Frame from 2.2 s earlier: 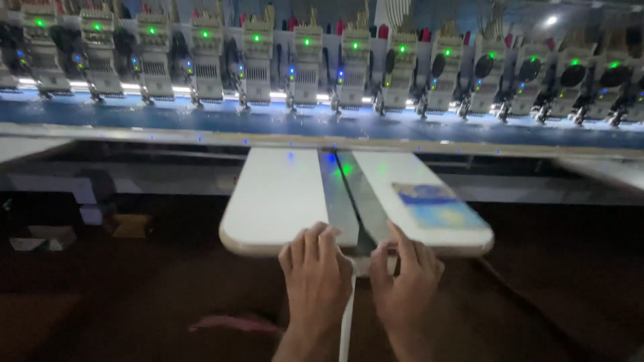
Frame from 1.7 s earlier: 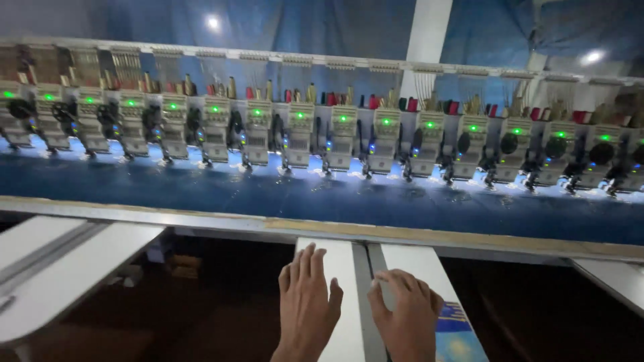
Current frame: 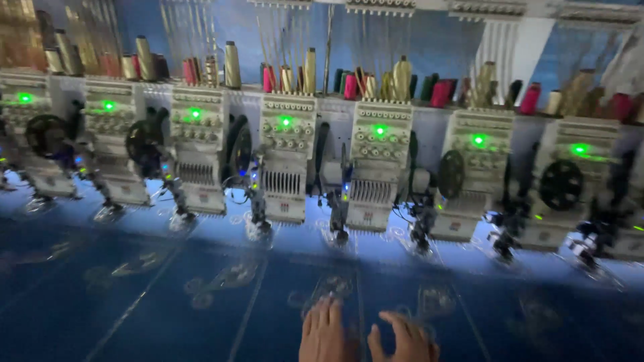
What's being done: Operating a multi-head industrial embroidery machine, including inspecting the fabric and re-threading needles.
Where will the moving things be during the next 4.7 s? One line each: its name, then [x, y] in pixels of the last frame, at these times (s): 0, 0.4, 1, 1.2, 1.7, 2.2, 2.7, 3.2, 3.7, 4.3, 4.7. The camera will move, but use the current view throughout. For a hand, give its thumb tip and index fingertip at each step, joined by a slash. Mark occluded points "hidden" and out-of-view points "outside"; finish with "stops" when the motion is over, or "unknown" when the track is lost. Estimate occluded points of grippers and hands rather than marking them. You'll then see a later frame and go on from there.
left hand: [354, 341]/[340, 301] [349, 277]/[339, 270] [340, 236]/[342, 234] [334, 240]/[337, 237] [333, 232]/[332, 229] [333, 237]/[336, 234] [339, 238]/[342, 239] [342, 234]/[341, 235] [342, 242]/[347, 239] [345, 253]/[341, 243] [343, 271]/[333, 256]
right hand: [376, 326]/[378, 314] [352, 281]/[359, 270] [348, 250]/[349, 244] [349, 250]/[350, 244] [347, 251]/[350, 244] [347, 251]/[351, 244] [346, 252]/[350, 243] [345, 253]/[350, 244] [344, 254]/[349, 246] [346, 255]/[350, 246] [396, 277]/[406, 269]

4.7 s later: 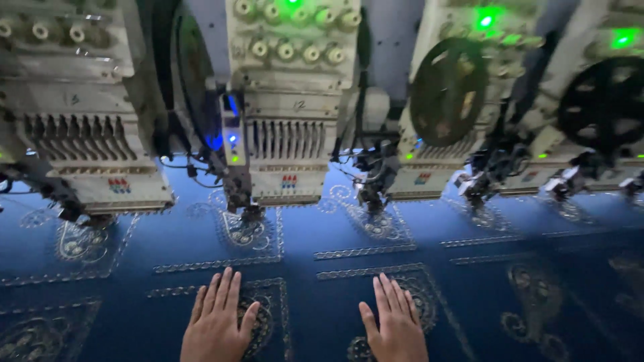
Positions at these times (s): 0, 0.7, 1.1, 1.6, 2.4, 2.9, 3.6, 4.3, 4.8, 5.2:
left hand: [260, 305]/[239, 274] outside unknown
right hand: [358, 303]/[372, 277] outside unknown

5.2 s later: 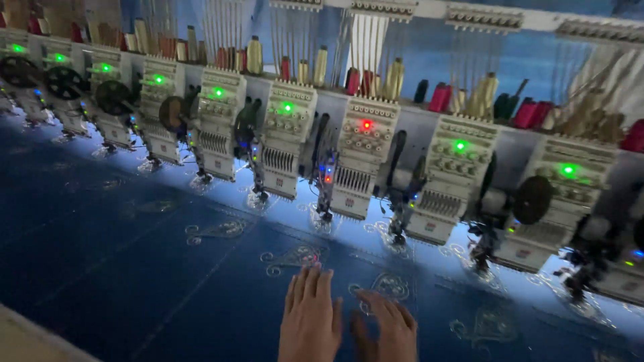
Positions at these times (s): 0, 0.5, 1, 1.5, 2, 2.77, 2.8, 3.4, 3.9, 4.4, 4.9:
left hand: [342, 297]/[330, 271] [329, 191]/[328, 187] [324, 186]/[326, 188] [326, 198]/[330, 198] stops
right hand: [354, 309]/[355, 291] [340, 205]/[339, 203] [327, 188]/[326, 189] [327, 208]/[329, 193] [329, 207]/[326, 206] [332, 193]/[332, 193] stops

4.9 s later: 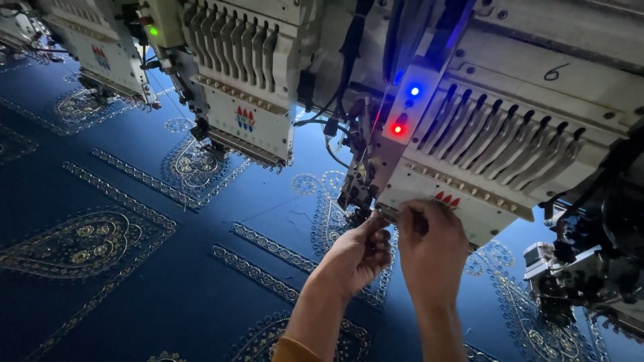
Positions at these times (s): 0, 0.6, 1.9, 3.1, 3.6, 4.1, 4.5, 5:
thin embroidery thread: [385, 212] [386, 211] [371, 251] [367, 245] [370, 240] [376, 237] [374, 239] [378, 232]
left hand: [376, 211]/[388, 223] [378, 209]/[378, 226] [382, 274]/[361, 272] [365, 240]/[364, 240] [360, 221]/[362, 244] [370, 230]/[370, 254] [366, 237]/[367, 238] [359, 209]/[360, 222]
right hand: [405, 210]/[404, 210] [403, 208]/[404, 209] [378, 245]/[369, 241] [376, 253]/[363, 253] [386, 242]/[379, 241] [387, 245]/[378, 242] [383, 244]/[376, 243] [379, 231]/[378, 234]

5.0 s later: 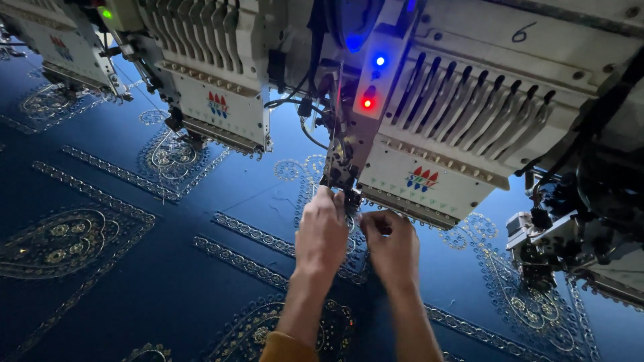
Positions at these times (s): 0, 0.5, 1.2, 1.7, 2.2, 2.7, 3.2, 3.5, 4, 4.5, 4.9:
left hand: [336, 194]/[339, 207] [348, 208]/[356, 201] [353, 210]/[350, 218] [348, 212]/[347, 222] [343, 195]/[346, 205] [346, 196]/[348, 217] [349, 206]/[346, 220] [346, 213]/[346, 219] [352, 207]/[350, 214] [350, 211]/[347, 211] [346, 205]/[351, 204]
right hand: [360, 216]/[360, 219] [370, 207]/[372, 213] [370, 224]/[362, 219] [360, 225]/[356, 225] [371, 215]/[372, 215] [366, 217]/[365, 213] [366, 225]/[361, 218] [363, 224]/[360, 217] [364, 218]/[360, 218] [359, 217]/[361, 221] [371, 210]/[371, 216]

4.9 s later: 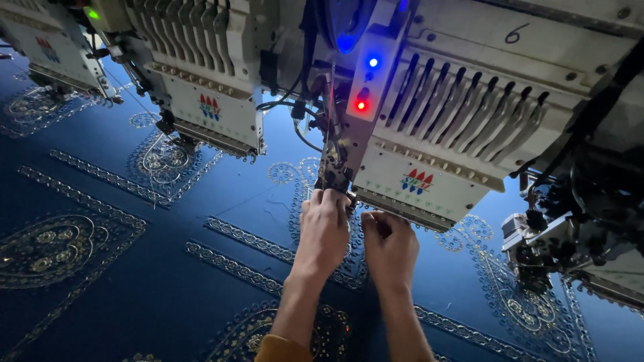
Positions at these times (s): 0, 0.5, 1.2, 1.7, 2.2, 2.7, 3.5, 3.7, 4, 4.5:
left hand: [341, 205]/[347, 204] [344, 211]/[357, 199] [347, 214]/[357, 194] stops

